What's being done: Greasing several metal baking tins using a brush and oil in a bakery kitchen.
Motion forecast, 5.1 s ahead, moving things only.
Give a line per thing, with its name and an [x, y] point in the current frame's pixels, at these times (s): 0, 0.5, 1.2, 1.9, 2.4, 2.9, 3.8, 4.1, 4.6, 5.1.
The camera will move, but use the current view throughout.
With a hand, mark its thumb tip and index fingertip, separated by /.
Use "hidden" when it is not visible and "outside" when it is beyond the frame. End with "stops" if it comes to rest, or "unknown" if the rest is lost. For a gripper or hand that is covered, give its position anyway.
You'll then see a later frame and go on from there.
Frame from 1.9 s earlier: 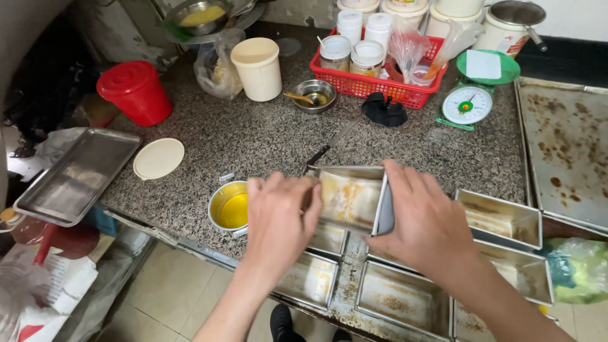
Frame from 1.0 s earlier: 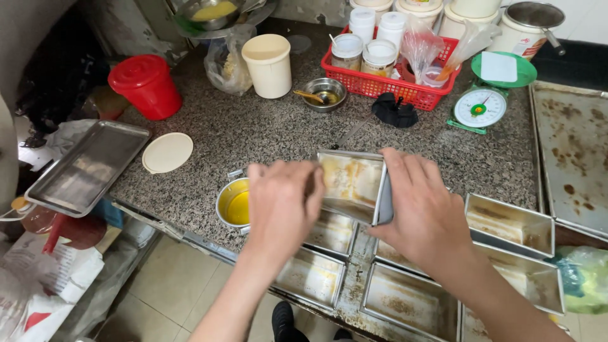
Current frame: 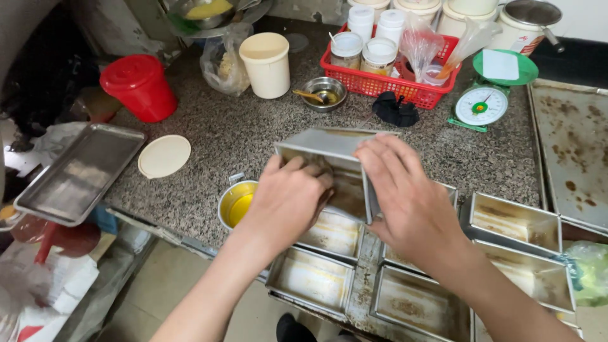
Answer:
rectangular metal loaf tin: [333, 171] [289, 152] [322, 130] [471, 126] [443, 125] [434, 132] [386, 130] [372, 154] [350, 176] [347, 176]
wooden-handled pastry brush: [323, 194] [274, 168] [270, 144] [445, 198] [452, 218] [431, 201] [300, 181] [225, 193] [251, 205] [249, 198]
left hand: [324, 190]/[323, 186] [274, 165]/[275, 158] [278, 146]/[283, 125] [427, 209]/[454, 180] [445, 247]/[464, 220] [428, 204]/[427, 188] [318, 176]/[323, 162] [230, 192]/[230, 190] [257, 204]/[251, 207] [255, 197]/[248, 201]
right hand: [370, 217]/[359, 149] [323, 199]/[312, 131] [326, 177]/[372, 134] [451, 179]/[499, 164] [444, 180]/[508, 179] [443, 182]/[499, 186] [381, 176]/[443, 147] [368, 195]/[419, 162] [354, 214]/[395, 175] [352, 213]/[392, 173]

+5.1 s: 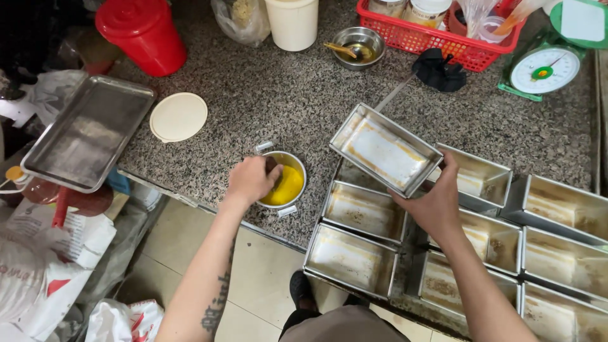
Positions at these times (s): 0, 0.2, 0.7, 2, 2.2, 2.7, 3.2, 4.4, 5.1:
rectangular metal loaf tin: [386, 150] [386, 151] [382, 148] [329, 144] [322, 140] [333, 133] [347, 128] [373, 119] [374, 124]
wooden-handled pastry brush: [272, 169] [273, 168] [256, 152] [342, 213] [348, 185] [356, 200] [358, 193] [329, 141] [346, 176]
left hand: [279, 169]/[270, 171] [282, 168]/[271, 171] [255, 153]/[258, 148] [328, 219]/[349, 207] [334, 196]/[354, 182] [350, 205]/[360, 195] [350, 212]/[358, 202] [313, 153]/[333, 141] [329, 172]/[340, 169]
right hand: [389, 192]/[440, 150] [388, 193]/[441, 152] [384, 190]/[436, 148] [356, 188]/[376, 137] [348, 188]/[374, 135] [360, 179]/[385, 129] [379, 173]/[403, 123] [394, 161]/[438, 117] [394, 170]/[432, 120]

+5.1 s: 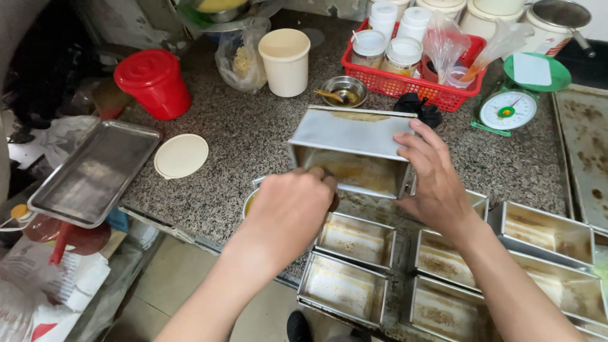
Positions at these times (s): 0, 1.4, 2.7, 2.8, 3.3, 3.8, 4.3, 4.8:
rectangular metal loaf tin: [352, 151] [342, 153] [356, 149] [363, 146] [367, 145] [370, 145] [368, 148] [360, 150]
wooden-handled pastry brush: [331, 195] [366, 200] [372, 207] [334, 188] [370, 208] [345, 205] [328, 179] [320, 188]
left hand: [316, 190]/[325, 189] [358, 212]/[368, 204] [361, 221]/[379, 210] [322, 191]/[337, 182] [352, 242]/[378, 209] [339, 227]/[351, 202] [311, 192]/[318, 179] [312, 198]/[313, 193]
right hand: [373, 191]/[398, 146] [377, 187]/[398, 153] [367, 194]/[402, 153] [378, 185]/[408, 152] [388, 187]/[409, 154] [397, 186]/[414, 157] [398, 191]/[419, 159] [398, 194]/[412, 158]

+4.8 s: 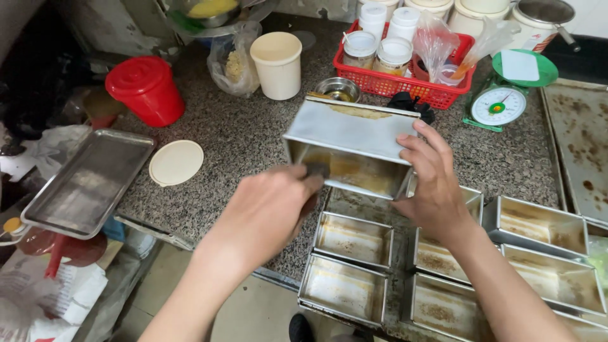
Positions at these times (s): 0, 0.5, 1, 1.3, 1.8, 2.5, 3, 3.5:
rectangular metal loaf tin: [351, 146] [344, 150] [351, 149] [357, 146] [380, 160] [377, 189] [371, 189] [362, 191]
wooden-handled pastry brush: [312, 185] [339, 179] [360, 216] [375, 228] [238, 195] [262, 203] [241, 183] [247, 192]
left hand: [304, 195]/[305, 191] [318, 207]/[338, 178] [347, 237]/[348, 232] [367, 246]/[370, 242] [239, 199]/[245, 191] [269, 202]/[258, 205] [242, 181]/[246, 179] [250, 197]/[254, 188]
right hand: [390, 189]/[402, 153] [381, 195]/[399, 153] [385, 188]/[403, 148] [391, 188]/[414, 148] [392, 206]/[441, 154] [388, 228]/[424, 190] [379, 224]/[418, 188] [372, 223]/[406, 187]

